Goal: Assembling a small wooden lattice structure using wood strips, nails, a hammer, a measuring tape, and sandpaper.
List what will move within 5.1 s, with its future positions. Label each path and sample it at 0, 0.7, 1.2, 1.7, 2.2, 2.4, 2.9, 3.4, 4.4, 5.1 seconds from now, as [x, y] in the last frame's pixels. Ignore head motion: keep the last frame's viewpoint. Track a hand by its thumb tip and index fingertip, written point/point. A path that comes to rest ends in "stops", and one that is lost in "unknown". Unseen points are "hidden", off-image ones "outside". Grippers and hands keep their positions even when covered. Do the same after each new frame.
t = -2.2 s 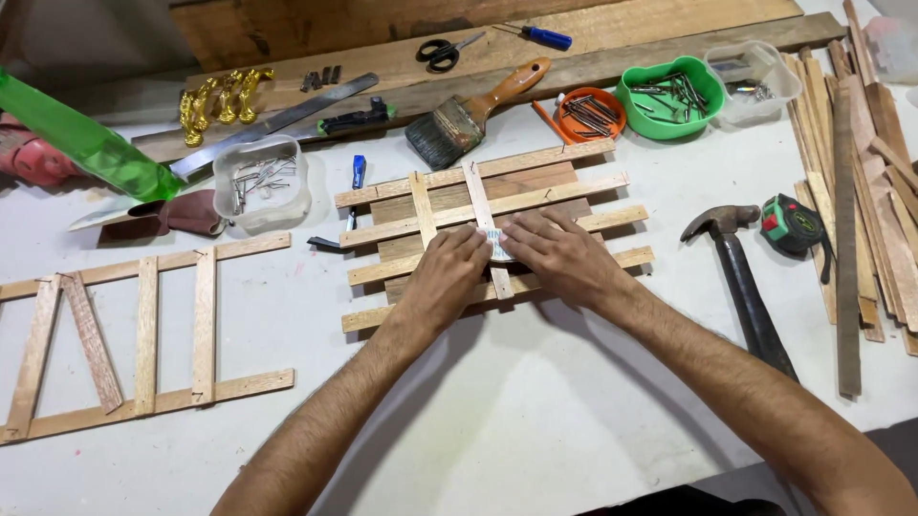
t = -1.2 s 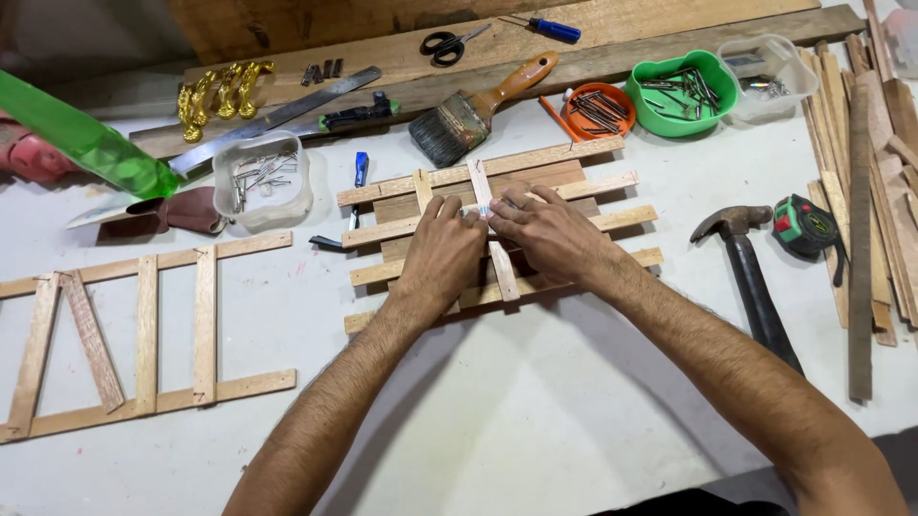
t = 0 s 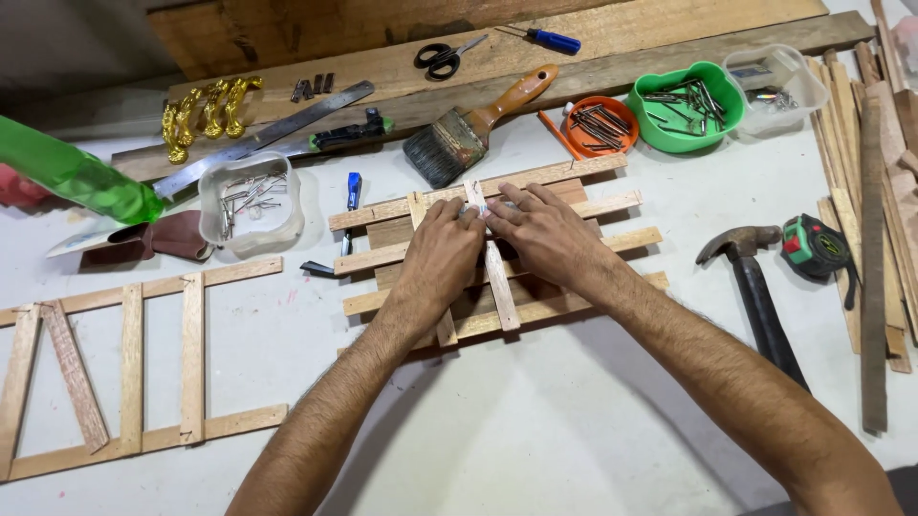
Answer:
piece of sandpaper: [482, 212] [496, 245] [484, 194] [499, 257] [482, 190] [467, 185] [278, 308] [245, 342] [232, 333] [232, 333]
green and black tape measure: [815, 248] [815, 248] [815, 248] [815, 248] [815, 248] [815, 248] [815, 248] [815, 248] [815, 248] [838, 264]
left hand: [464, 240]/[471, 221] [473, 275]/[480, 250] [476, 222]/[474, 212] [483, 285]/[487, 258] [473, 224]/[471, 211] [458, 211]/[467, 201] [287, 314]/[255, 287] [245, 354]/[206, 310] [571, 252]/[567, 221] [808, 262]/[824, 218]
right hand: [519, 240]/[486, 211] [525, 285]/[494, 238] [530, 226]/[493, 199] [531, 285]/[504, 254] [530, 228]/[493, 198] [522, 208]/[473, 186] [304, 288]/[285, 280] [254, 333]/[271, 312] [612, 288]/[628, 253] [817, 299]/[890, 224]

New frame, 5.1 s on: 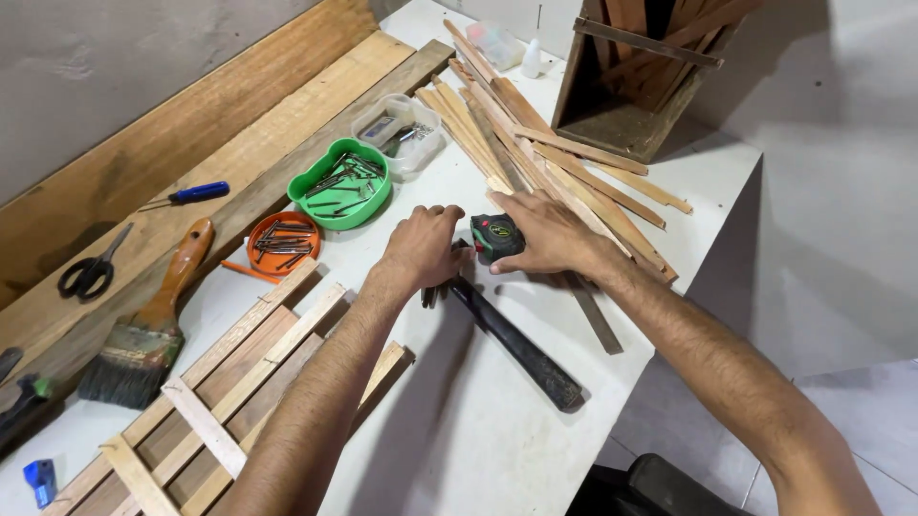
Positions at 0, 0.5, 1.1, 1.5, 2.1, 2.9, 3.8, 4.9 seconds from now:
green and black tape measure: [496, 238] [482, 240] [206, 368] [124, 472] [254, 349] [258, 357] [258, 356] [274, 335]
left hand: [469, 256]/[457, 217] [452, 239]/[456, 214] [155, 412]/[126, 410] outside [148, 463]/[135, 461] [151, 462]/[146, 457] [140, 457]/[135, 453] [203, 404]/[195, 405]
right hand: [496, 275]/[498, 194] [471, 280]/[480, 223] [123, 463]/[140, 396] outside [237, 384]/[226, 352] [240, 388]/[226, 361] [246, 385]/[228, 336] [272, 366]/[263, 320]

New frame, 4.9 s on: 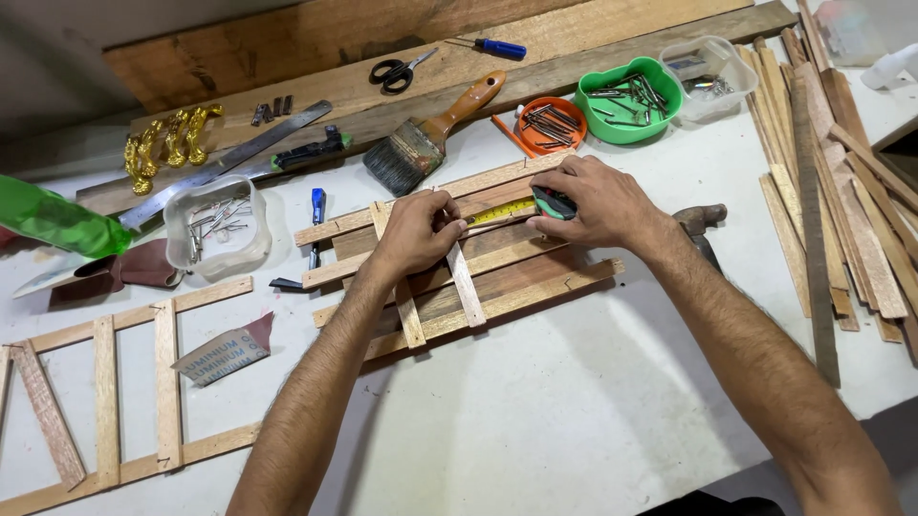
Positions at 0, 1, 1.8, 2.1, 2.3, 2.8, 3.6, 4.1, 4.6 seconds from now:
green and black tape measure: [554, 202] [799, 286] [771, 290] stops
long dark wood strip: [812, 224] [812, 224] [820, 208] [599, 204] [521, 218] [520, 236] [523, 245] stops
black-handled claw hammer: [717, 274] [717, 274] [717, 274] [717, 274] [717, 274] [717, 274] [736, 321] [731, 226] [614, 121]
left hand: [462, 224]/[453, 221] [745, 257]/[760, 238] [692, 210]/[695, 189] [554, 178]/[553, 147] [507, 202]/[496, 161] [519, 239]/[497, 189] [681, 262]/[663, 234] [633, 161]/[611, 167] [495, 161]/[476, 175]
right hand: [536, 227]/[541, 186] [753, 285]/[791, 275] [806, 222]/[829, 223] [597, 210]/[606, 215] [522, 229]/[535, 237] [527, 250]/[544, 247] [703, 312]/[731, 273] [761, 205]/[731, 184] [697, 48]/[673, 64]

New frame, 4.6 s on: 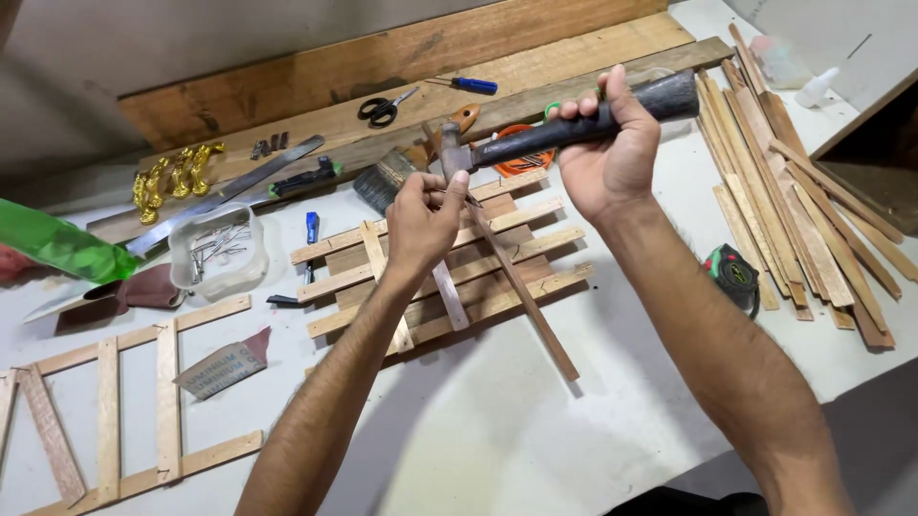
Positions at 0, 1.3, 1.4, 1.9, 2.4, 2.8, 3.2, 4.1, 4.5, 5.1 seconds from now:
black-handled claw hammer: [559, 132] [544, 166] [539, 162] [516, 153] [539, 139] [552, 190] [501, 211] [604, 209] [658, 263] [639, 270]
left hand: [464, 178]/[448, 193] [483, 233]/[470, 221] [484, 236]/[460, 219] [477, 255]/[460, 226] [462, 213]/[449, 199] [455, 168]/[456, 178] [451, 170]/[451, 176] [530, 207]/[519, 221] [585, 223]/[584, 221] [511, 206]/[514, 197]
right hand: [625, 69]/[608, 84] [602, 103]/[585, 124] [584, 97]/[573, 115] [521, 93]/[521, 105] [593, 64]/[587, 82] [620, 173]/[624, 164] [507, 239]/[516, 217] [586, 224]/[601, 215] [642, 257]/[658, 257] [557, 211]/[560, 208]

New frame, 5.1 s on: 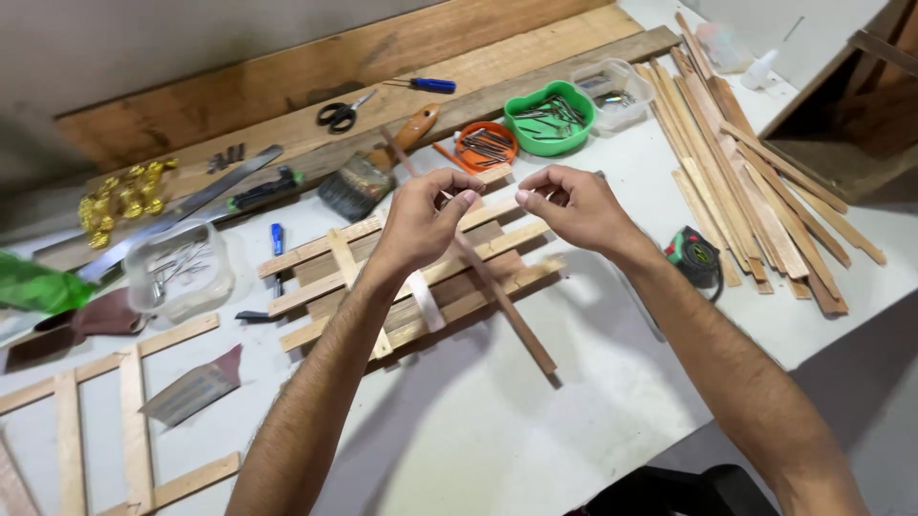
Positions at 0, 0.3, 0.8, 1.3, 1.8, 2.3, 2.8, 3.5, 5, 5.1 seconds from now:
black-handled claw hammer: [628, 265] [628, 265] [628, 265] [628, 265] [628, 265] [628, 265] [635, 276] [621, 235] [531, 189] [532, 191]
left hand: [474, 196]/[477, 187] [321, 232]/[311, 214] [104, 291]/[79, 282] [93, 266]/[85, 267] [188, 214]/[179, 218] [418, 208]/[405, 206] [511, 239]/[495, 235] [530, 210]/[523, 173] [488, 290]/[456, 210] [490, 290]/[458, 208]
right hand: [521, 197]/[524, 195] [346, 225]/[344, 228] [121, 272]/[147, 272] [147, 253]/[176, 248] [239, 209]/[256, 203] [459, 192]/[471, 186] [563, 247]/[578, 235] [615, 210]/[594, 190] [533, 167]/[519, 183] [537, 169]/[521, 185]

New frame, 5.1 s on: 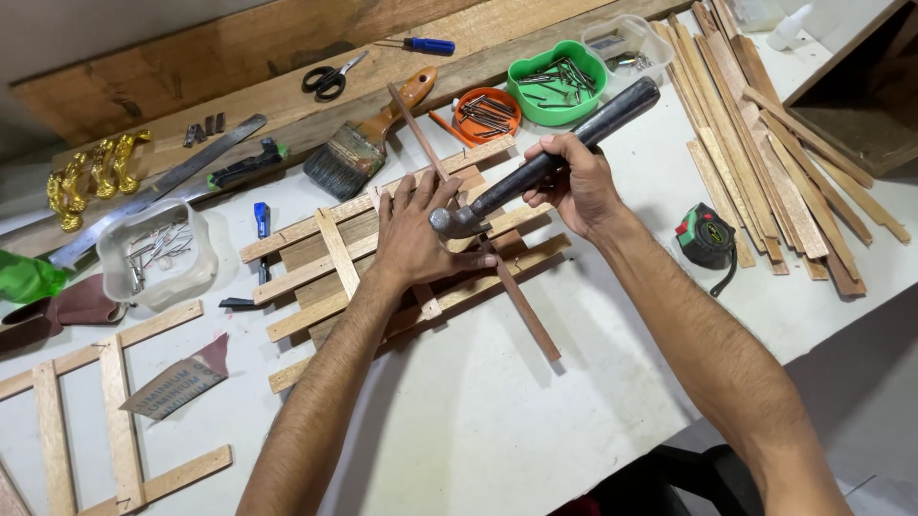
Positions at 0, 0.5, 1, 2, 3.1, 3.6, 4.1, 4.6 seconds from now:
black-handled claw hammer: [544, 163] [545, 164] [508, 137] [638, 123] [628, 207] [586, 227] stops
left hand: [494, 271]/[459, 181] [490, 270]/[458, 182] [493, 271]/[461, 179] [475, 189]/[472, 189] [545, 189]/[540, 189] [336, 217]/[335, 212] [87, 307]/[75, 305] [65, 291]/[21, 266]
right hand: [549, 138]/[530, 155] [545, 140]/[535, 155] [485, 139]/[490, 153] [644, 78]/[621, 106] [614, 189]/[651, 179] [358, 196]/[365, 216] [99, 292]/[125, 294] [130, 333]/[151, 321]

